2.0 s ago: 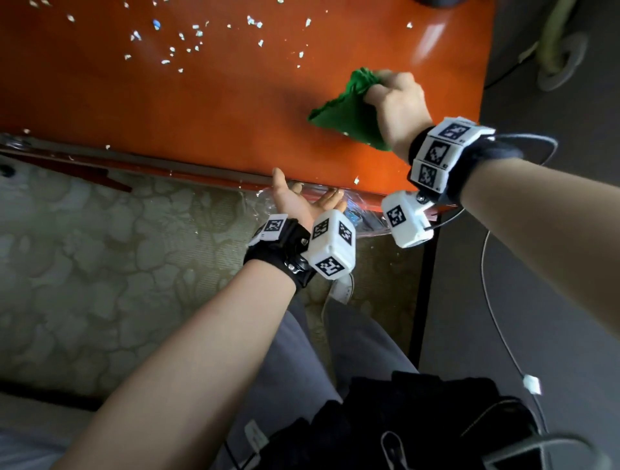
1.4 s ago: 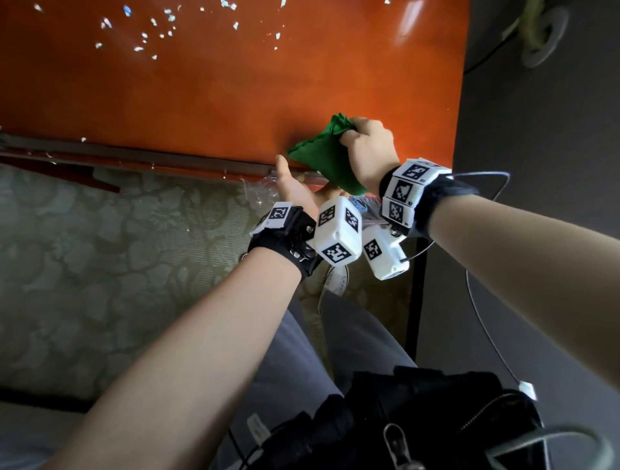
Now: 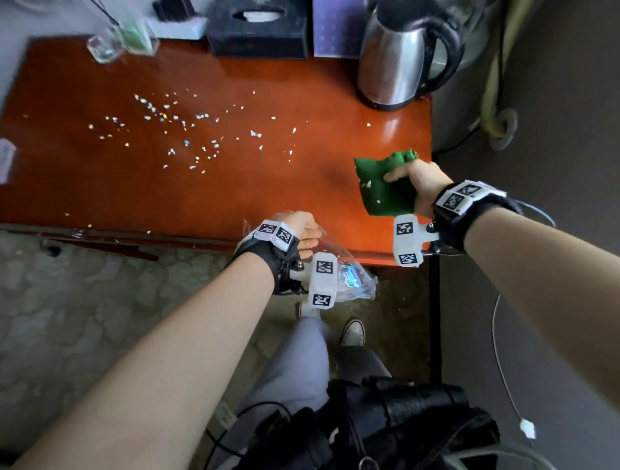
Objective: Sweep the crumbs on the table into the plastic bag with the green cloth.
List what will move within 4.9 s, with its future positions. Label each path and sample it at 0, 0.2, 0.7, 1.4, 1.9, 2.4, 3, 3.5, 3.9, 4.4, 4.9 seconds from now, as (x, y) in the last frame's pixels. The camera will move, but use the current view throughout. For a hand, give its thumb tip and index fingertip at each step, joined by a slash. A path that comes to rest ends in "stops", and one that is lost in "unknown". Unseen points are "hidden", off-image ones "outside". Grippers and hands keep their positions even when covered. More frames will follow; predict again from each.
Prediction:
green cloth: (385, 185) (389, 170) (381, 121) (312, 115) (281, 147) (276, 96) (258, 147) (295, 186) (319, 170) (309, 182) (312, 182)
clear plastic bag: (345, 274) (338, 268) (325, 262) (319, 262) (323, 267) (319, 261) (318, 264) (314, 285) (307, 295) (327, 288) (331, 287)
left hand: (316, 227)/(318, 229) (311, 225)/(312, 225) (297, 207)/(306, 216) (290, 215)/(297, 222) (290, 216)/(291, 220) (292, 216)/(292, 220) (292, 216)/(294, 220) (292, 244)/(297, 247) (286, 275)/(303, 279) (303, 266)/(307, 265) (307, 261)/(312, 257)
right hand: (385, 185)/(396, 175) (389, 171)/(398, 162) (384, 117)/(383, 107) (313, 115)/(312, 100) (286, 145)/(277, 132) (281, 90)/(276, 82) (266, 142)/(253, 136) (301, 181)/(287, 174) (319, 162)/(317, 153) (319, 178)/(314, 165) (321, 179)/(316, 166)

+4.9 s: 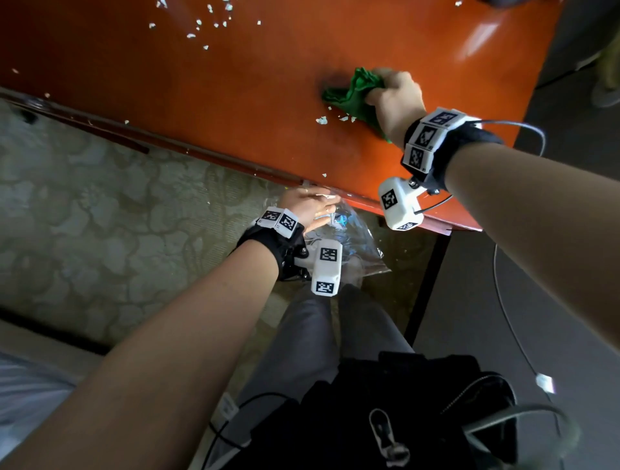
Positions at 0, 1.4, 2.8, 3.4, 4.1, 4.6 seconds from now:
green cloth: (356, 98) (358, 97) (348, 90) (317, 132) (303, 173) (350, 115)
clear plastic bag: (347, 242) (341, 242) (347, 236) (343, 232) (340, 227) (349, 224)
left hand: (325, 205)/(332, 201) (332, 205)/(334, 196) (313, 197)/(316, 185) (292, 175)/(313, 186) (277, 174)/(322, 173) (279, 172)/(300, 172)
right hand: (372, 96)/(368, 74) (369, 91)/(368, 68) (362, 88)/(356, 64) (328, 124)/(319, 108) (314, 162)/(301, 147) (360, 105)/(350, 87)

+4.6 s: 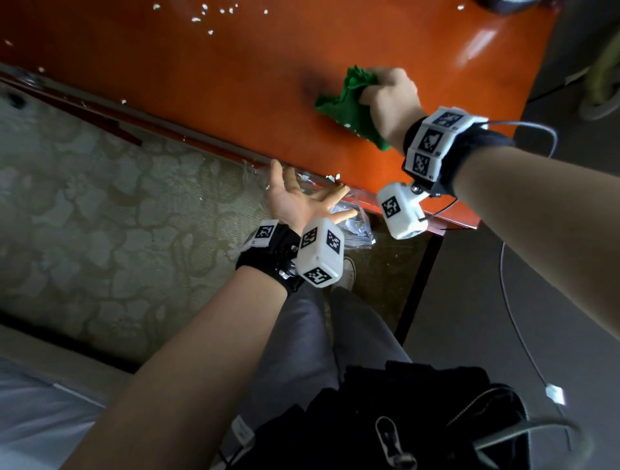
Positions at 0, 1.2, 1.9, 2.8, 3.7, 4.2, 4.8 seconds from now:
green cloth: (353, 107) (320, 160) (343, 166) (322, 171) (429, 151) (516, 54) (461, 0)
clear plastic bag: (347, 217) (350, 217) (354, 218) (337, 217) (379, 231) (356, 192) (344, 189)
left hand: (279, 160)/(300, 163) (290, 166)/(324, 170) (299, 169)/(320, 169) (295, 173)/(341, 184) (349, 188)/(358, 186) (355, 146)/(361, 144) (344, 142)/(342, 139)
right hand: (363, 96)/(354, 79) (334, 150)/(322, 133) (348, 165)/(341, 152) (336, 171)/(325, 157) (433, 148)/(433, 140) (532, 47)/(533, 31) (458, 24)/outside

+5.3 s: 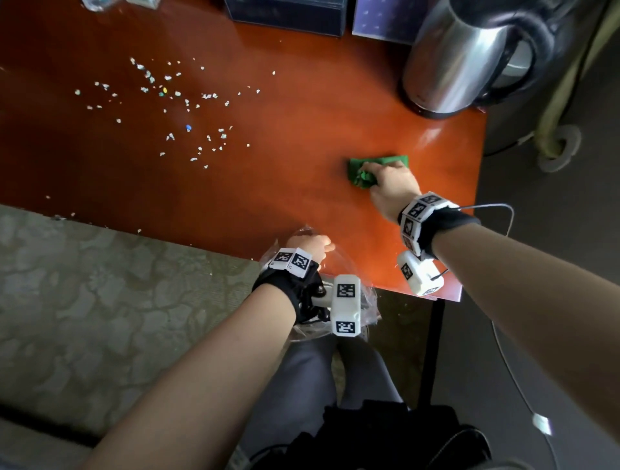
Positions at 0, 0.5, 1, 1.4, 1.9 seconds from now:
green cloth: (370, 169) (348, 232) (347, 232) (352, 222) (314, 273)
clear plastic bag: (331, 286) (341, 332) (346, 310) (345, 320) (345, 314)
left hand: (329, 239)/(324, 236) (313, 314)/(328, 313) (297, 268)/(321, 274) (289, 265)/(317, 275) (291, 268)/(325, 276)
right hand: (378, 187)/(365, 165) (354, 248)/(344, 225) (348, 233)/(350, 219) (361, 215)/(364, 218) (321, 260)/(325, 259)

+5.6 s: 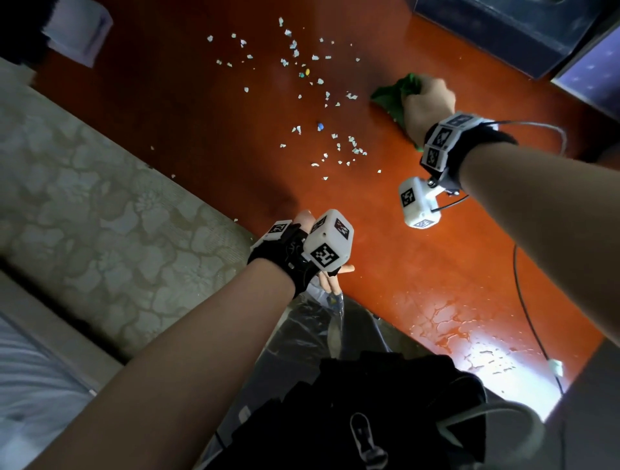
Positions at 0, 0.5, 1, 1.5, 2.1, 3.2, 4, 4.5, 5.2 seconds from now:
green cloth: (397, 99) (326, 165) (377, 140) (328, 163) (356, 142) (269, 251) (276, 243) (269, 255) (264, 249)
clear plastic bag: hidden hidden (314, 313) (303, 301) (293, 303) (288, 302) (290, 296) (302, 295) (314, 285)
right hand: (411, 93)/(406, 83) (345, 160)/(333, 154) (392, 147)/(391, 136) (351, 171)/(349, 148) (366, 160)/(367, 136) (285, 255)/(275, 234) (288, 235)/(286, 220) (284, 256)/(276, 245) (276, 252)/(270, 243)

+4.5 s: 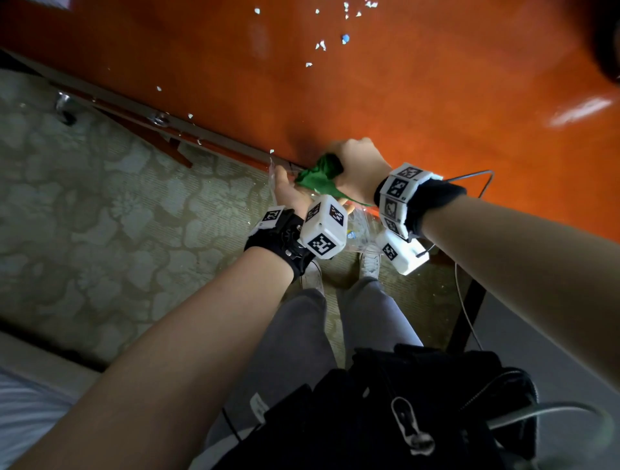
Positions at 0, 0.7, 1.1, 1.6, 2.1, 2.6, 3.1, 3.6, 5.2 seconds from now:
green cloth: (321, 175) (315, 168) (335, 161) (336, 161) (330, 192) (326, 188) (326, 186) (315, 160) (194, 78)
clear plastic bag: (353, 223) (351, 223) (351, 218) (343, 213) (342, 229) (341, 229) (342, 227) (311, 198) (224, 168)
left hand: (280, 165)/(312, 178) (296, 170)/(304, 184) (293, 157)/(305, 168) (276, 157)/(298, 166) (274, 153)/(283, 164) (277, 150)/(280, 164) (277, 153)/(285, 168) (239, 147)/(269, 161) (138, 115)/(181, 125)
right hand: (339, 171)/(326, 163) (330, 167)/(321, 160) (357, 146)/(350, 133) (332, 163)/(345, 147) (326, 200)/(332, 188) (323, 196)/(334, 189) (327, 191)/(336, 184) (311, 153)/(314, 139) (201, 74)/(194, 61)

